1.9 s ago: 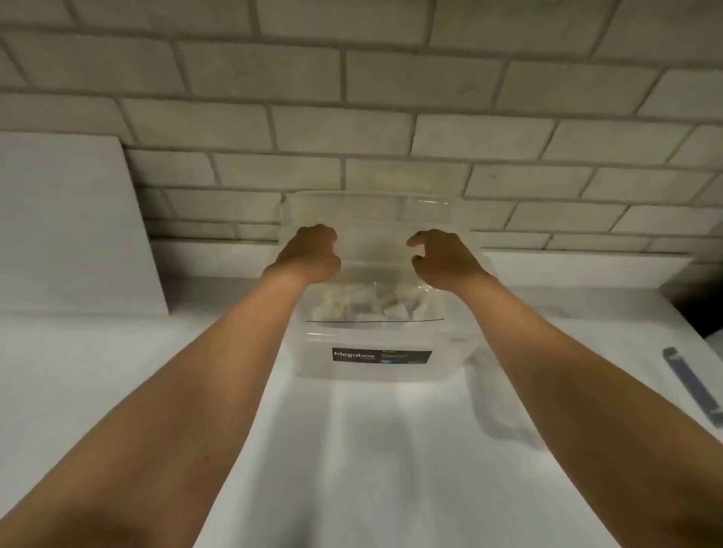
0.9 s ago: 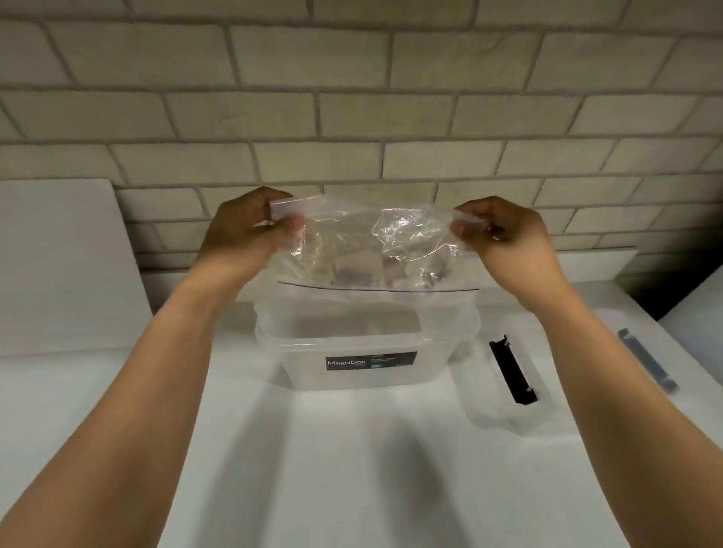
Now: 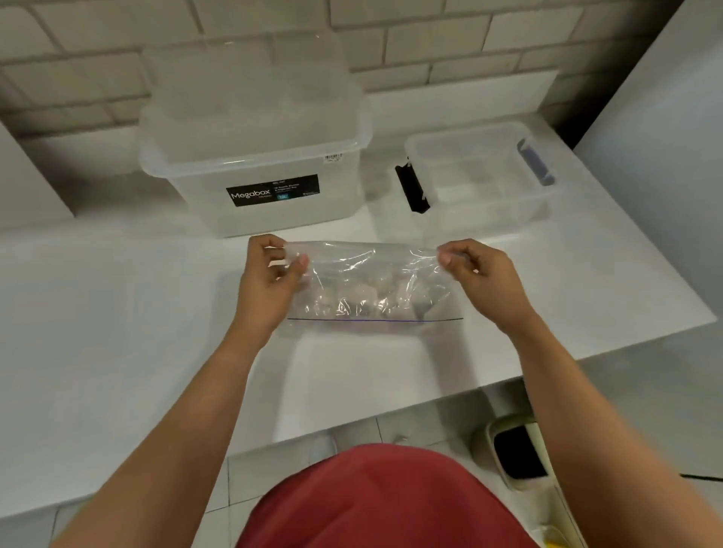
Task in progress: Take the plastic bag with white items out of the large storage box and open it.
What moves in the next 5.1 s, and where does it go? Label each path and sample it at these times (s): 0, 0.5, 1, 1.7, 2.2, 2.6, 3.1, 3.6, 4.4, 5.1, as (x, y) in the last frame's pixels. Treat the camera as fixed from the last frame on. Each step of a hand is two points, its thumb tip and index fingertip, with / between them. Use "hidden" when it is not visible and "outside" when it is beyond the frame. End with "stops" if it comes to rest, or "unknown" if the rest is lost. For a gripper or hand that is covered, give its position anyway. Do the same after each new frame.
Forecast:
clear zip bag of white sachets: (371, 285) (382, 285) (356, 290) (363, 291) (375, 291) (376, 305) (367, 310) (362, 309) stops
left hand: (305, 257)/(284, 246) (327, 313)/(331, 286) (312, 246)/(304, 253) (316, 241)/(304, 226) (375, 277)/(367, 298) (367, 281)/(375, 286) (349, 272)/(350, 265) (332, 261)/(337, 264) (317, 255)/(324, 270) (316, 235)/(332, 260)
right hand: (444, 256)/(439, 254) (447, 250)/(444, 245) (384, 288)/(389, 259) (413, 269)/(402, 269) (397, 299)/(392, 293) (376, 286)/(374, 274) (346, 274)/(350, 250) (344, 269)/(336, 261) (331, 240)/(333, 262) (321, 253)/(320, 256)

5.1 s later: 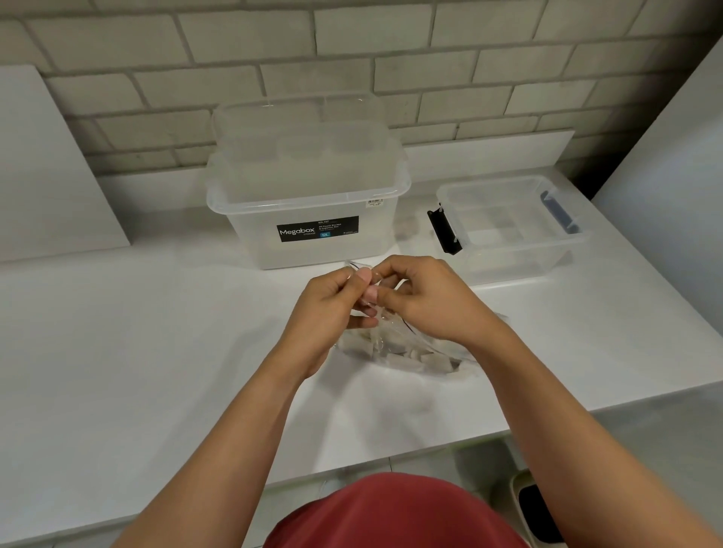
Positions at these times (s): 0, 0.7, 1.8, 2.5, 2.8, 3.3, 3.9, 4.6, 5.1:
clear zip bag of white sachets: (403, 341) (410, 330) (421, 336) (423, 338) (416, 332) (420, 327) stops
left hand: (366, 270)/(379, 294) (361, 300)/(347, 274) (417, 290)/(422, 270) (410, 298)/(432, 288) (396, 274)/(420, 263) (398, 275)/(427, 261) (401, 268)/(425, 249) (394, 250)/(417, 231) (409, 265)/(366, 263)
right hand: (370, 287)/(368, 289) (396, 264)/(401, 269) (436, 288)/(433, 282) (445, 324)/(443, 305) (446, 328)/(448, 329) (449, 308)/(456, 280) (472, 335)/(478, 340) (507, 325)/(523, 295) (498, 273)/(489, 281)

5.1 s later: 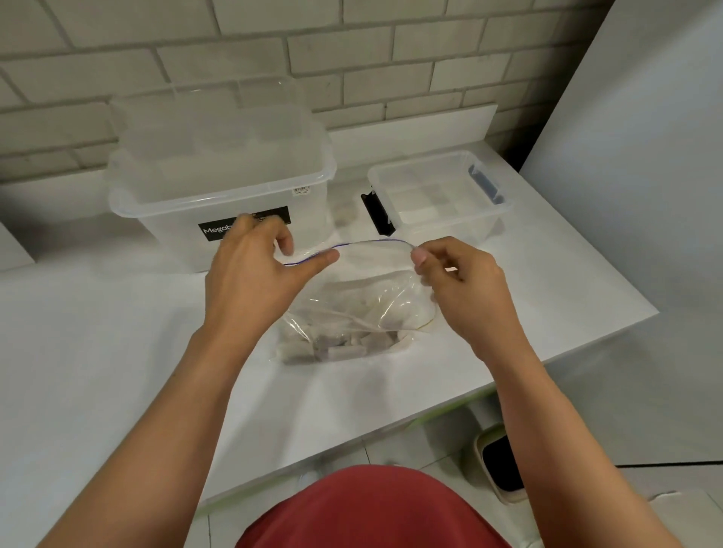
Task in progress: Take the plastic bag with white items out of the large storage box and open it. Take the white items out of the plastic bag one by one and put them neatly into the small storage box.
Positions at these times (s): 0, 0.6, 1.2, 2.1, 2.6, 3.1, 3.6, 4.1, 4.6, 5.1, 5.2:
clear zip bag of white sachets: (352, 313) (359, 316) (345, 322) (342, 307) (349, 319) (365, 312) (395, 303) (399, 301) (388, 299) stops
white tea bag: hidden hidden hidden hidden hidden hidden hidden hidden hidden (379, 281) (386, 266)
left hand: (331, 253)/(288, 255) (310, 277)/(305, 277) (309, 277)/(305, 277) (312, 270)/(306, 266) (321, 326)/(333, 273) (341, 340)/(346, 265) (362, 324)/(369, 257) (364, 320)/(363, 266) (368, 311)/(371, 261) (364, 309)/(362, 258) (368, 302)/(364, 257)
right hand: (419, 250)/(412, 259) (402, 266)/(394, 271) (376, 311)/(373, 285) (398, 275)/(382, 262) (397, 297)/(367, 294) (422, 279)/(413, 281) (444, 317)/(431, 264) (447, 299)/(427, 257) (406, 297)/(393, 285) (396, 272)/(393, 272) (404, 260)/(397, 253)

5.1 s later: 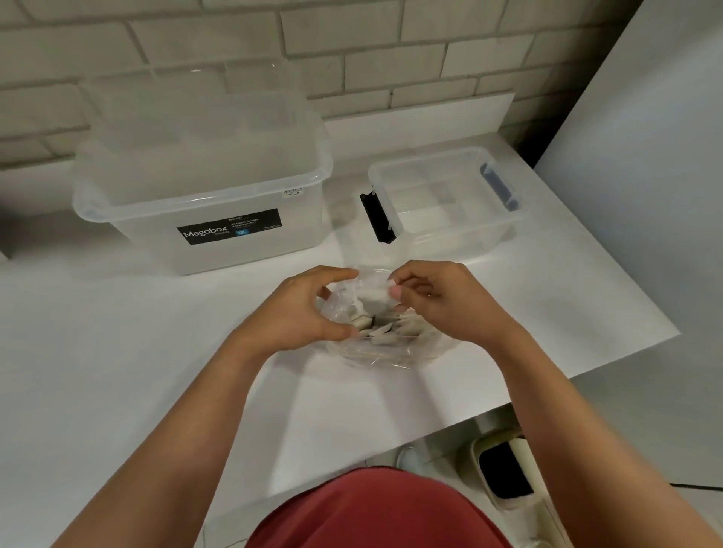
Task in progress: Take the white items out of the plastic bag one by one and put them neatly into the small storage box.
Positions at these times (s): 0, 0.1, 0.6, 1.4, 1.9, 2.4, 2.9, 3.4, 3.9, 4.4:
clear zip bag of white sachets: (387, 322) (390, 320) (392, 328) (393, 329) (378, 328) (404, 310) (446, 297) (447, 295) (445, 296) (434, 311)
white tea bag: (376, 297) (384, 282) (380, 292) (385, 294) (371, 297) (428, 170) (397, 213) (391, 217) (397, 212) (397, 212)
left hand: (358, 329)/(358, 270) (363, 322)/(360, 269) (363, 291)/(363, 297) (366, 309)/(371, 283) (350, 305)/(364, 276) (364, 291)/(369, 260) (398, 286)/(399, 255) (401, 281)/(402, 252) (401, 290)/(404, 255) (388, 300)/(406, 257)
right hand: (395, 289)/(392, 287) (404, 276)/(396, 268) (393, 299)/(396, 296) (406, 287)/(402, 287) (397, 305)/(376, 293) (443, 162)/(437, 163) (409, 205)/(400, 205) (396, 202)/(397, 198) (446, 178)/(447, 175) (417, 312)/(409, 318)

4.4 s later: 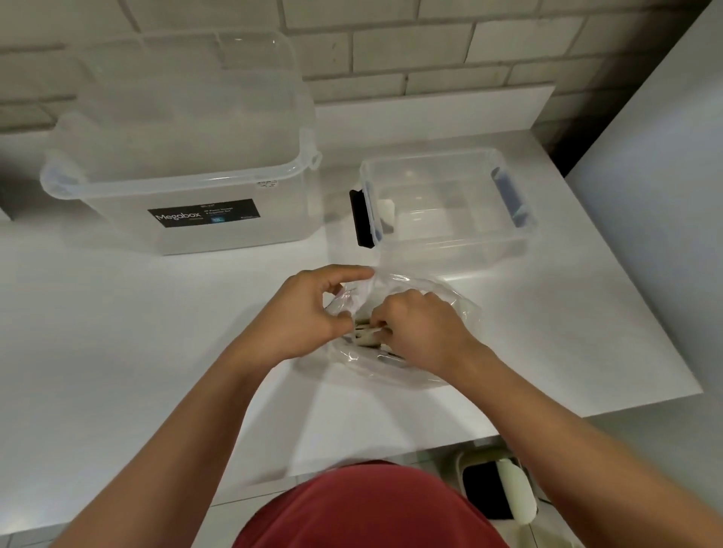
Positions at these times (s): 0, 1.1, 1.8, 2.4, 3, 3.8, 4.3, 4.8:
clear zip bag of white sachets: (395, 334) (395, 342) (399, 342) (399, 343) (401, 346) (412, 322) stops
small stack of white tea bags: hidden (380, 299) (391, 298) (390, 299) (387, 305) (391, 228) (387, 226) (388, 234)
left hand: (347, 315)/(374, 270) (369, 305)/(369, 298) (372, 295)/(371, 293) (364, 289)/(369, 304) (372, 302)/(374, 308) (365, 290)/(372, 273) stops
right hand: (387, 329)/(379, 333) (392, 291)/(388, 272) (405, 288)/(409, 265) (406, 290)/(407, 276) (393, 297)/(394, 293) (398, 219)/(394, 213) (392, 219)/(391, 215) (390, 230)/(395, 211)

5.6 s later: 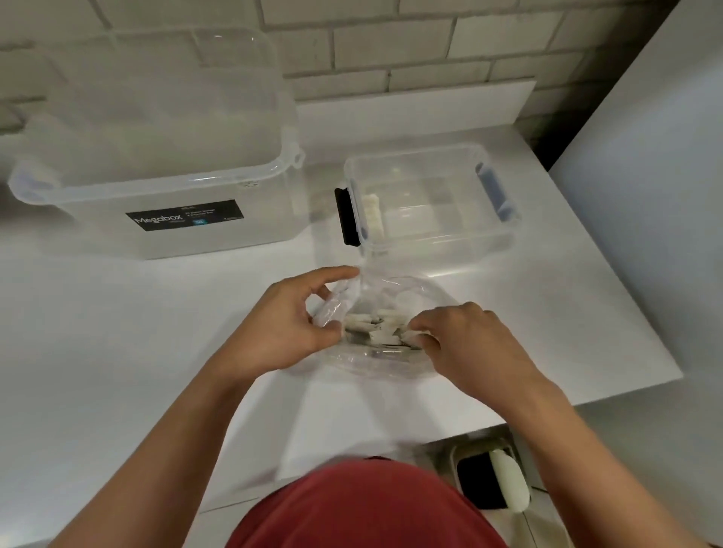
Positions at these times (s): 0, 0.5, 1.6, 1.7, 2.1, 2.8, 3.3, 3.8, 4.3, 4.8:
clear zip bag of white sachets: (384, 329) (384, 340) (396, 347) (395, 348) (394, 348) (392, 346) (392, 343) (396, 348) (400, 350) (398, 333)
white tea bag: hidden hidden (377, 330) (380, 332) (378, 332) (376, 323) (370, 317) (372, 324) (373, 322) (411, 172)
white tea bag: hidden hidden (404, 309) (402, 312) (399, 317) (412, 303) (397, 314) (385, 325) (382, 319) (422, 177)
left hand: (338, 325)/(359, 270) (342, 339)/(365, 276) (362, 317)/(363, 326) (364, 319)/(368, 325) (368, 319)/(364, 319) (364, 310)/(358, 319) (362, 305)/(358, 314) (364, 302)/(369, 314) (376, 318)/(372, 315) (354, 311)/(359, 286)
right hand: (417, 333)/(404, 325) (394, 340)/(389, 341) (424, 292)/(408, 289) (416, 298)/(407, 286) (403, 304)/(395, 296) (416, 314)/(408, 291) (411, 319)/(408, 298) (387, 305)/(378, 290) (393, 297)/(390, 300) (443, 161)/(435, 156)

